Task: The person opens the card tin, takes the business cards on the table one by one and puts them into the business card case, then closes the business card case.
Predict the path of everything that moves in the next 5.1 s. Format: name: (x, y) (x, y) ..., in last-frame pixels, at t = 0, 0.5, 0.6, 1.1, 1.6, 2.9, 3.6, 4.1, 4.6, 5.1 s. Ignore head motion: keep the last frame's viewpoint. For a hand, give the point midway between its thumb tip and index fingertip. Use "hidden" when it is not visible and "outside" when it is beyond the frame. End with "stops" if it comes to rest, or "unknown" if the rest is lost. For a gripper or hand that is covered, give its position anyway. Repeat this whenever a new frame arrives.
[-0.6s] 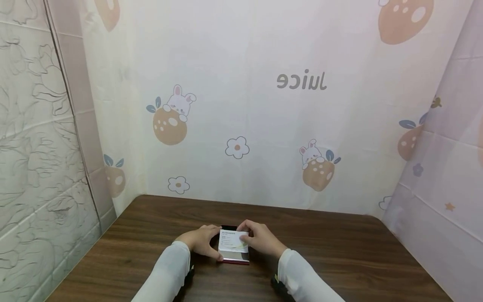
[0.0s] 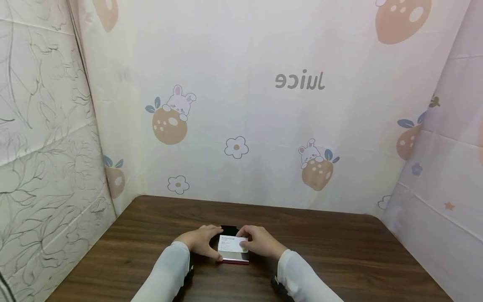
right hand: (245, 244) (244, 246) (244, 246) (251, 249) (255, 256) stops

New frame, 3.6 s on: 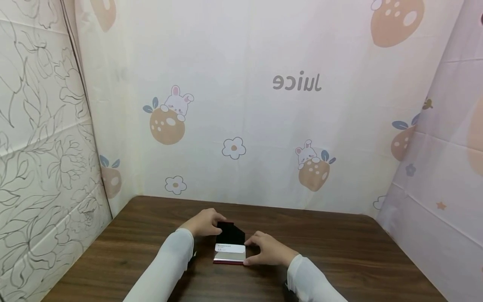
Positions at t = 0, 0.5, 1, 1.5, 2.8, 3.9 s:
red and silver business card case: (229, 253) (230, 252) (230, 253) (231, 253) (229, 252) (240, 256)
left hand: (231, 228) (233, 231) (231, 247) (232, 256) (229, 256) (238, 260)

